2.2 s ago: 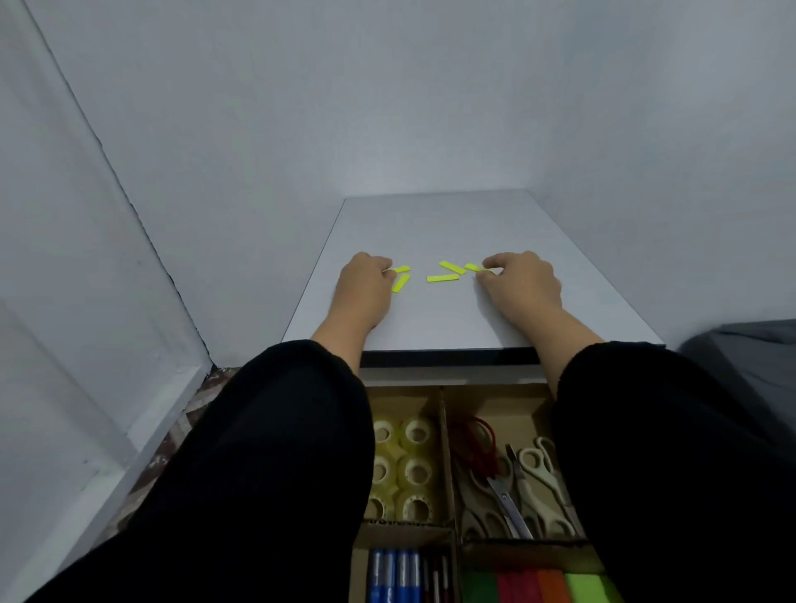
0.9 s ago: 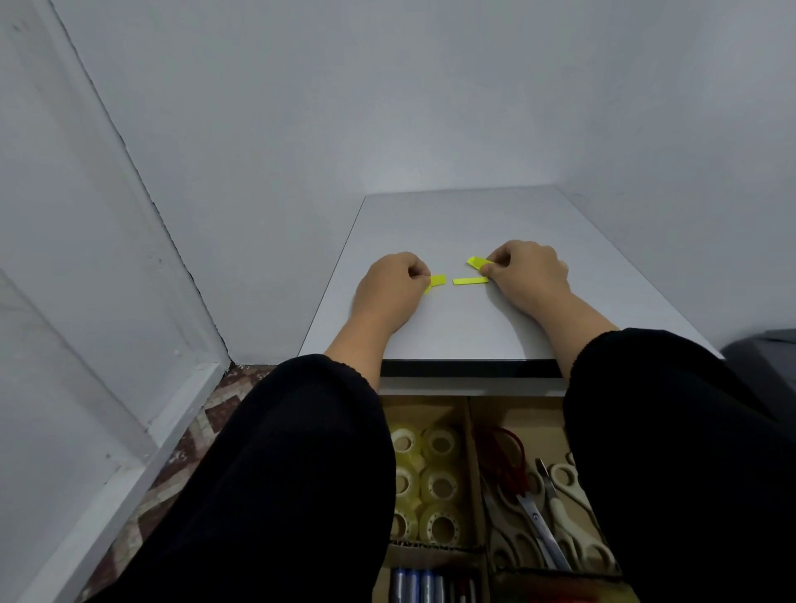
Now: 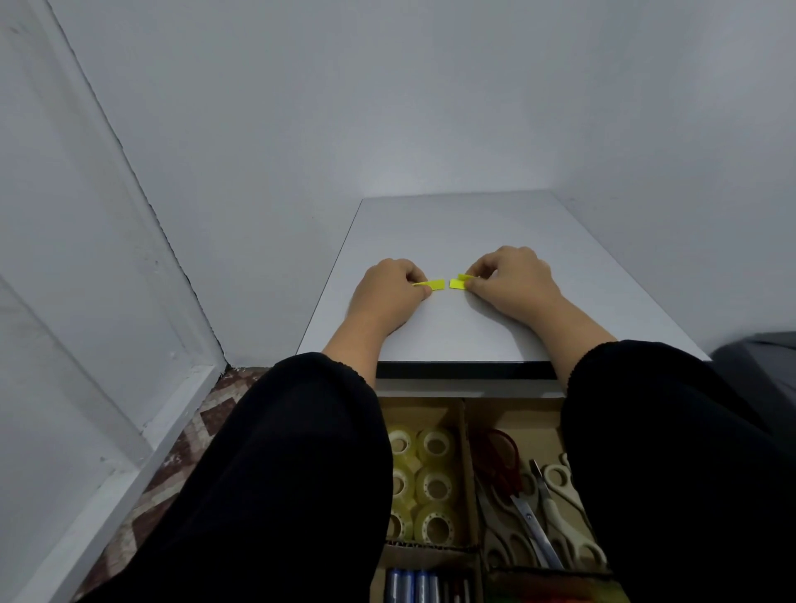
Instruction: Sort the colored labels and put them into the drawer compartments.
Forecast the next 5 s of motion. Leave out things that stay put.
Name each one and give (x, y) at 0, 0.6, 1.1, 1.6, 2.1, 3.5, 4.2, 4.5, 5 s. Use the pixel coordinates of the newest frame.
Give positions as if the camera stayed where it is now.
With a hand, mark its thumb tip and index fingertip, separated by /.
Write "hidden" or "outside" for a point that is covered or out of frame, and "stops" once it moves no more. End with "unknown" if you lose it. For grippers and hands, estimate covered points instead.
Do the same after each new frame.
bunch of yellow label strips: (434, 285) (432, 286) (459, 332) (467, 500) (472, 504) outside outside hidden hidden
bunch of yellow label strips: (461, 281) (464, 281) (495, 329) outside outside outside outside hidden hidden
left hand: (425, 284)/(426, 284) (425, 287)/(430, 283) (452, 338)/(456, 328) (468, 525)/(478, 515) (475, 528)/(486, 520) outside (463, 543)/(484, 539) (467, 545)/(485, 540) (468, 547)/(488, 543)
right hand: (464, 272)/(465, 277) (470, 274)/(470, 272) (497, 327)/(491, 327) outside outside outside outside outside outside

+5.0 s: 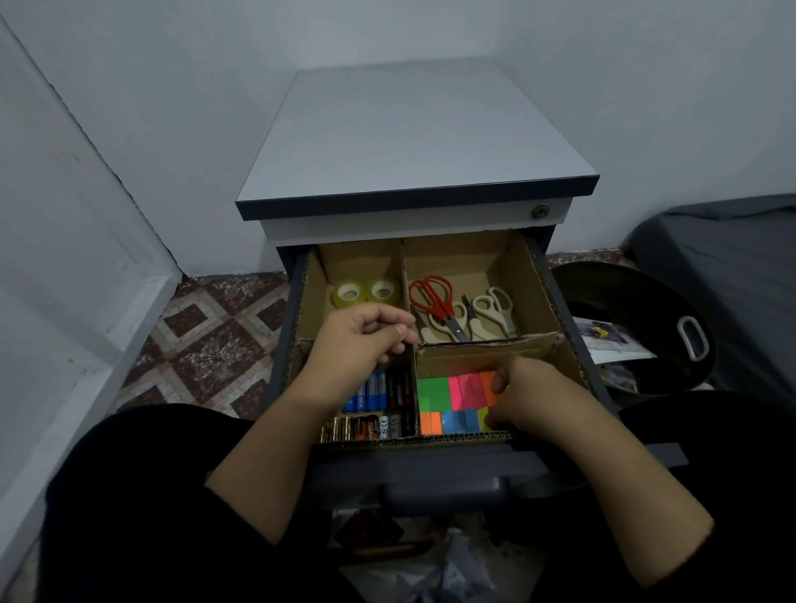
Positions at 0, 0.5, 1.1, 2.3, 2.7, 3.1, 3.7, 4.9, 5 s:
right hand: (493, 418)/(497, 401) (490, 414)/(492, 402) (527, 383)/(518, 387) (517, 380)/(513, 389) (505, 414)/(495, 391) (505, 412)/(498, 401) (502, 413)/(494, 396) (491, 426)/(472, 406) (490, 427)/(472, 408)

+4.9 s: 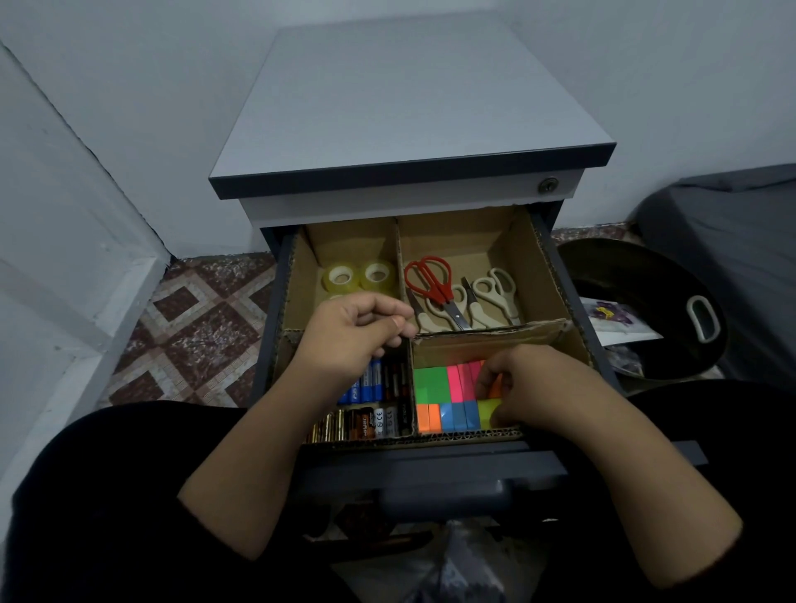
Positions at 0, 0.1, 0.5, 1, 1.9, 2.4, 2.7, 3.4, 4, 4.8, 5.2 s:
yellow label strip: hidden hidden hidden hidden hidden hidden hidden (522, 393) (513, 404) (513, 411) (510, 412)
right hand: (492, 419)/(473, 399) (492, 420)/(473, 401) (492, 417)/(481, 398) (489, 418)/(476, 402) (487, 420)/(481, 403) (506, 419)/(505, 401) (513, 391)/(510, 387) (535, 373)/(521, 375) (520, 391)/(507, 374) (523, 394)/(511, 378) (525, 390)/(513, 384)

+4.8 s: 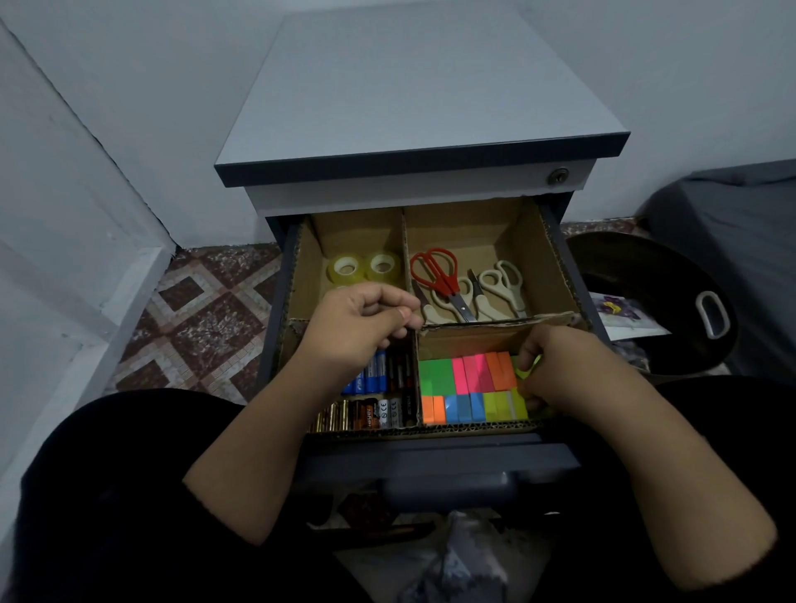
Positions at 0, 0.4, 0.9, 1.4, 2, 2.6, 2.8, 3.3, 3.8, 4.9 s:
right hand: (528, 387)/(517, 370) (531, 383)/(519, 377) (540, 366)/(536, 380) (534, 369)/(522, 362) (497, 394)/(497, 373) (493, 402)/(496, 386) (497, 410)/(494, 384) (494, 412)/(478, 393) (545, 372)/(544, 378) (508, 399)/(504, 381)

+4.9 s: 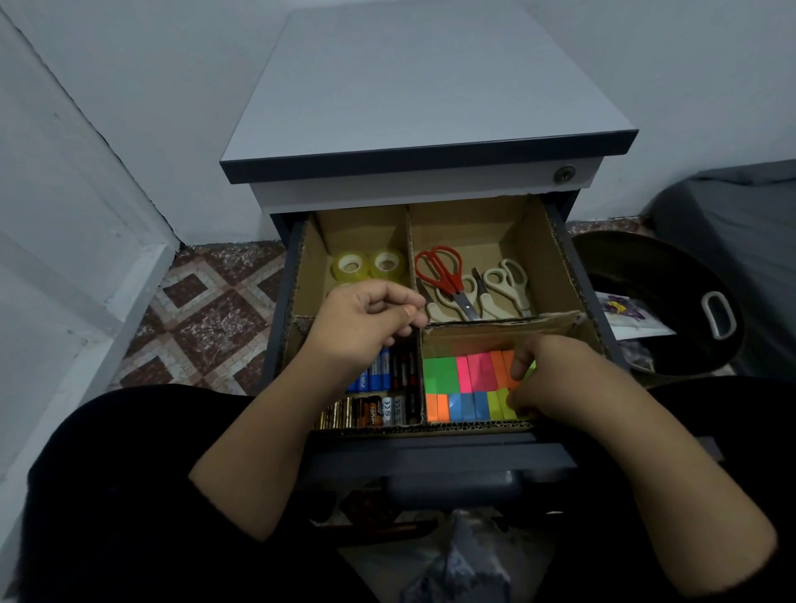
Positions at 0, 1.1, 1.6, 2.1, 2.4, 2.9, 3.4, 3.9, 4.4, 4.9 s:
right hand: (512, 398)/(508, 380) (508, 408)/(503, 395) (506, 411)/(500, 394) (506, 410)/(506, 395) (511, 397)/(512, 392) (553, 368)/(547, 374) (559, 362)/(541, 358) (522, 393)/(524, 390) (522, 360)/(511, 361) (499, 371)/(486, 350)

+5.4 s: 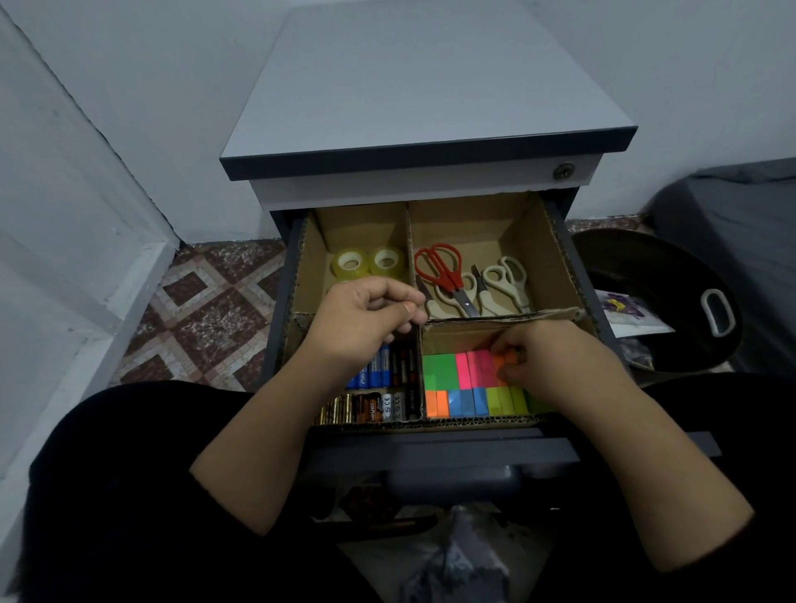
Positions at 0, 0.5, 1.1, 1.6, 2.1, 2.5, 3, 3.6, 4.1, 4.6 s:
right hand: (501, 367)/(485, 347) (526, 357)/(509, 358) (522, 355)/(530, 368) (520, 350)/(534, 369) (503, 369)/(483, 346) (501, 369)/(485, 348) (485, 369)/(469, 347) (478, 374)/(465, 368) (473, 395)/(470, 390) (475, 381)/(480, 381)

